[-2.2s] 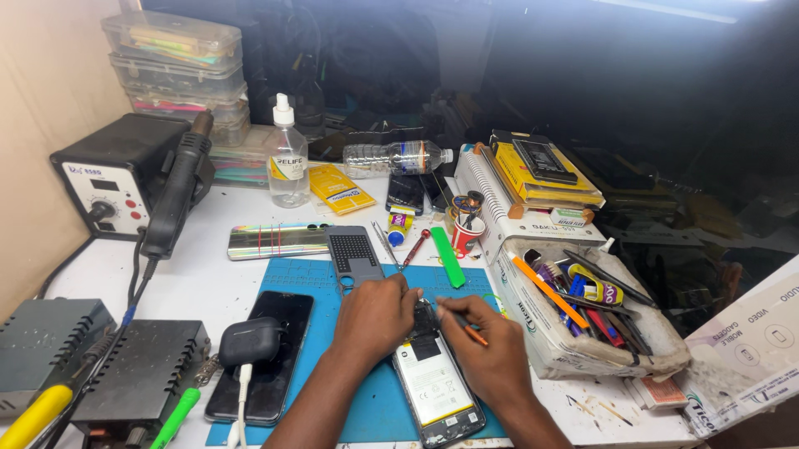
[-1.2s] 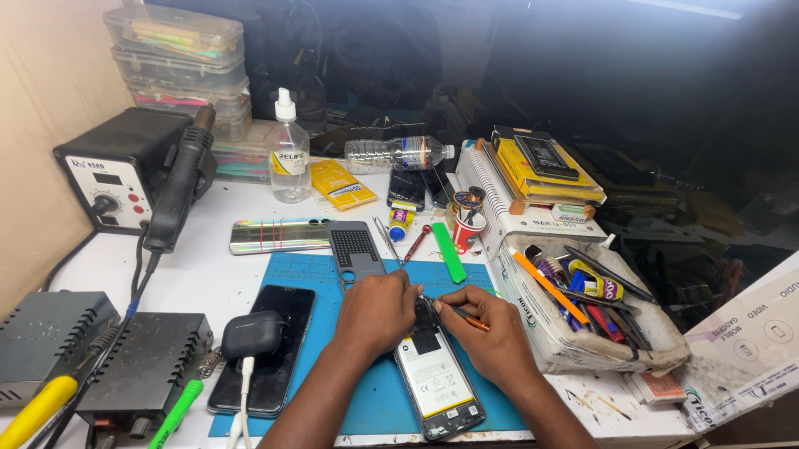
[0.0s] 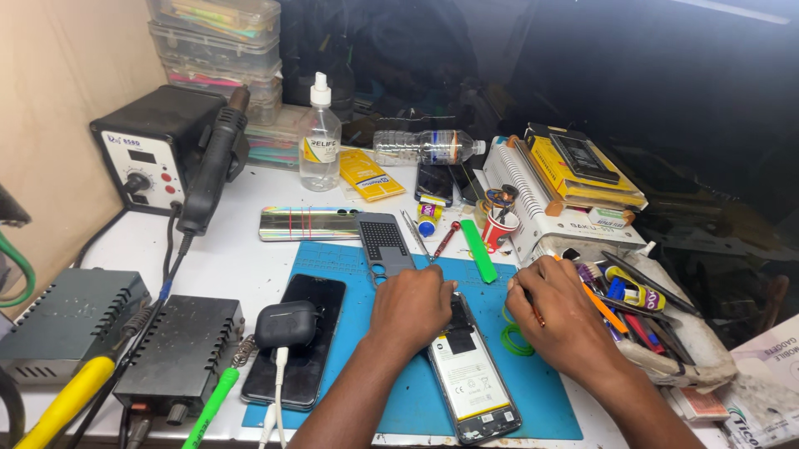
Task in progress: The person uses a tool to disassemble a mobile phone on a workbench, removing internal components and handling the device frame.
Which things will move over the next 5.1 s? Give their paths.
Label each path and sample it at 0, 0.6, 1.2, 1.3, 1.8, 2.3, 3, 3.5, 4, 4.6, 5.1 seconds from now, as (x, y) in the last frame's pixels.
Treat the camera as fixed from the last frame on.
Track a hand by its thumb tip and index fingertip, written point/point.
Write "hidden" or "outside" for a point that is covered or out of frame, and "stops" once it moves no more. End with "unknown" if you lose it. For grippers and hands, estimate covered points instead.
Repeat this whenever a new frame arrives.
opened smartphone with exposed battery: (468, 372) (465, 362) (460, 353) (467, 350) (422, 354) (422, 341) (427, 340) stops
copper and black precision knife: (534, 309) (534, 405) (543, 376) (548, 350) (540, 379) (532, 386) (534, 376) (529, 370) (529, 383) (528, 375) (547, 363)
left hand: (454, 285)/(435, 292) (456, 267)/(442, 280) (464, 317)/(449, 290) (474, 316)/(455, 279) (470, 324)/(452, 290) (472, 366)/(451, 297) (473, 363)/(460, 289) (473, 366)/(460, 294) (474, 368)/(456, 290) (475, 368)/(455, 283) (474, 369)/(452, 285)
right hand: (510, 291)/(515, 290) (488, 406)/(495, 357) (493, 358)/(518, 338) (498, 337)/(520, 314) (512, 358)/(515, 346) (505, 370)/(516, 361) (509, 362)/(517, 359) (505, 353)/(514, 352) (506, 371)/(517, 363) (506, 364)/(511, 354) (521, 345)/(519, 339)

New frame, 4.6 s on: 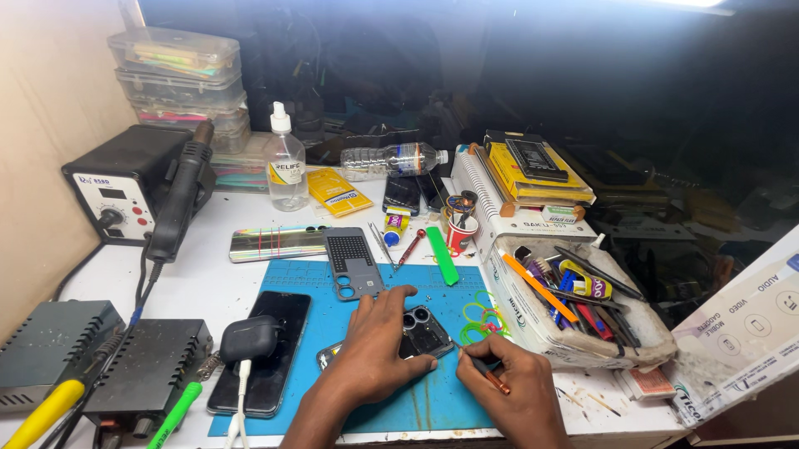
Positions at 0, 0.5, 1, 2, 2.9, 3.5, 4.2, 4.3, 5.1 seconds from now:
copper and black precision knife: (484, 370) (502, 357) (472, 352) (491, 377) (486, 371) (483, 368) (484, 365) (485, 371) (486, 375)
right hand: (462, 362)/(469, 352) (475, 342)/(476, 337) (452, 334)/(458, 328) (466, 362)/(471, 360) (466, 357)/(468, 359) (462, 355)/(467, 352) (463, 350)/(467, 346) (463, 353)/(468, 358) (466, 359)/(473, 367)

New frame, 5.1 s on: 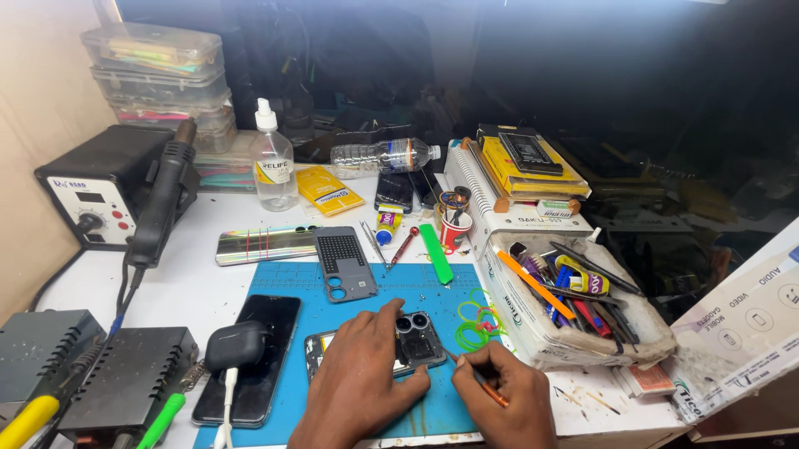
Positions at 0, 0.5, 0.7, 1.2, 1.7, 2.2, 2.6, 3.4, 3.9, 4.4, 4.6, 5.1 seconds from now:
copper and black precision knife: (481, 382) (484, 393) (481, 389) (481, 384) (476, 369) (480, 380) (479, 381) (477, 383) (473, 381) (476, 378) (474, 371) (474, 363)
right hand: (460, 365)/(467, 373) (458, 378)/(466, 381) (456, 376)/(465, 373) (458, 368)/(465, 367) (455, 356)/(458, 353) (457, 363)/(464, 366) (457, 363)/(466, 368) (456, 365)/(466, 371) (453, 364)/(461, 368) (455, 361)/(464, 369) (454, 360)/(462, 364) (452, 351)/(459, 353)

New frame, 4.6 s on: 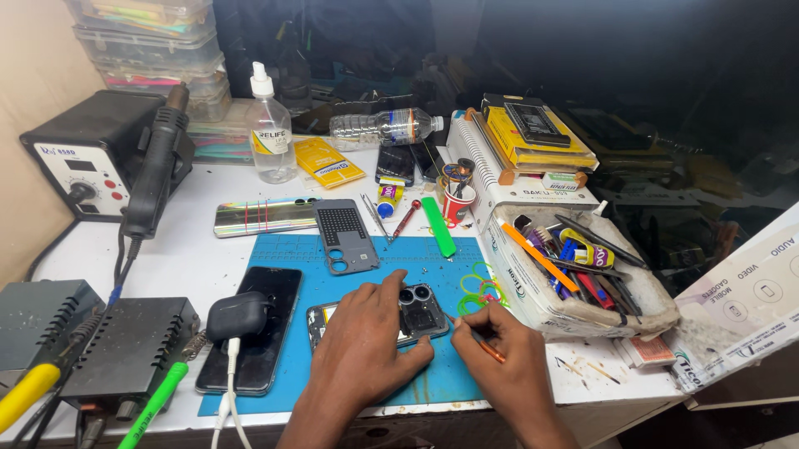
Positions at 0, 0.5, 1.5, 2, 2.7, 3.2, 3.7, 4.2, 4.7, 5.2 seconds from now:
copper and black precision knife: (479, 340) (480, 333) (483, 314) (483, 313) (487, 310) (480, 315) (485, 311) (493, 334) (486, 354) (464, 324)
right hand: (460, 330)/(467, 334) (457, 320)/(464, 323) (455, 306)/(466, 312) (459, 304)/(472, 311) (463, 300)/(472, 306) (451, 290)/(446, 285) (465, 282)/(472, 293) (471, 320)/(473, 309) (459, 337)/(472, 333) (441, 314)/(454, 310)

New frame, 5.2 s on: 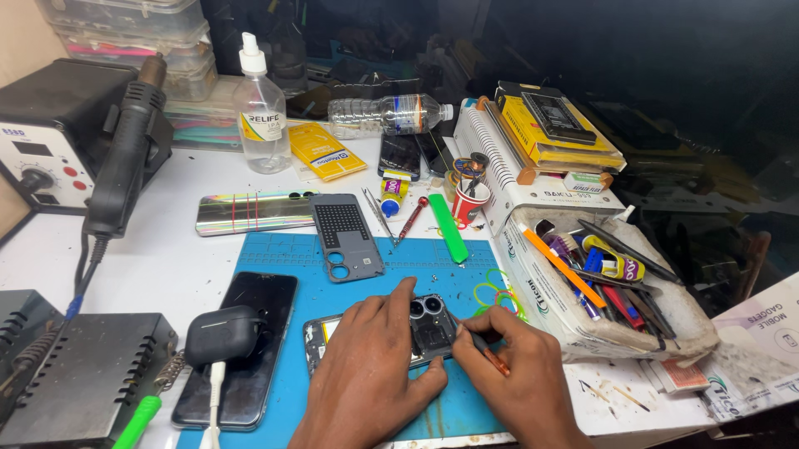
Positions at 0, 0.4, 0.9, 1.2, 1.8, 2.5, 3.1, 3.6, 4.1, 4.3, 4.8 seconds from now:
opened smartphone with exposed battery: (382, 339) (384, 340) (384, 342) (384, 344) (385, 346) (385, 348) (386, 351) (384, 349) (386, 347) (385, 351) (397, 359)
copper and black precision knife: (483, 348) (480, 348) (481, 354) (477, 350) (486, 339) (483, 321) (493, 326) (490, 305) (486, 317) (484, 322) (480, 335)
left hand: (438, 366)/(404, 280) (441, 364)/(403, 283) (440, 370)/(404, 280) (442, 369)/(404, 279) (446, 373)/(400, 280) (436, 382)/(403, 282) (441, 384)/(406, 280) (440, 378)/(403, 280) (441, 380)/(401, 283) (442, 380)/(405, 282) (433, 398)/(424, 294)
right hand: (457, 336)/(471, 330) (457, 336)/(472, 331) (457, 341)/(470, 330) (454, 336)/(466, 324) (461, 330)/(472, 322) (459, 316)/(465, 315) (467, 323)/(472, 324) (460, 300)/(456, 289) (441, 301)/(450, 288) (473, 286)/(478, 278) (462, 410)/(450, 319)

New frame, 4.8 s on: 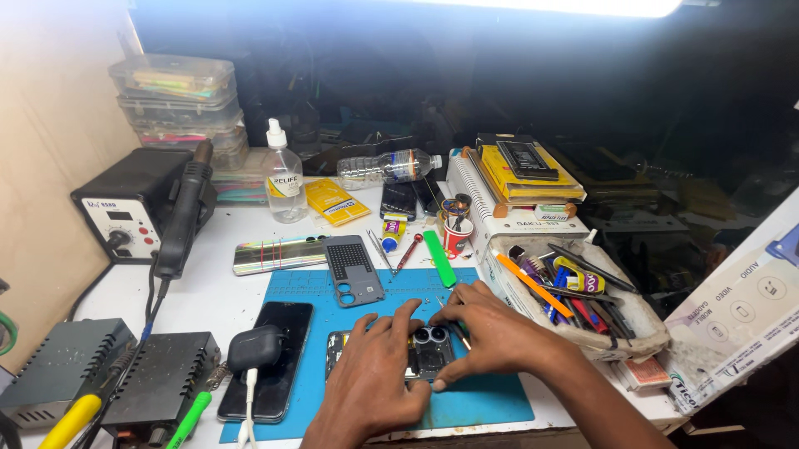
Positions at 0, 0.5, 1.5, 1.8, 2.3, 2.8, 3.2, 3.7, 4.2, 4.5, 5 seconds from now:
opened smartphone with exposed battery: (391, 355) (403, 335) (390, 328) stops
copper and black precision knife: (459, 334) (476, 343) (510, 361) (502, 365) (479, 380) (481, 383) (481, 382) (479, 385) (487, 377) (489, 368) (492, 373)
left hand: (419, 384)/(409, 301) (403, 329)/(380, 295) (433, 370)/(418, 324) (429, 368)/(421, 325) stops
right hand: (445, 395)/(436, 325) (415, 383)/(454, 342) (477, 342)/(467, 344) (472, 357)/(482, 360) (455, 372)/(469, 367) (455, 377)/(466, 368) (458, 377)/(466, 364) (457, 378)/(466, 367) (465, 377)/(470, 364) (466, 367)/(467, 360) (466, 366)/(468, 363)

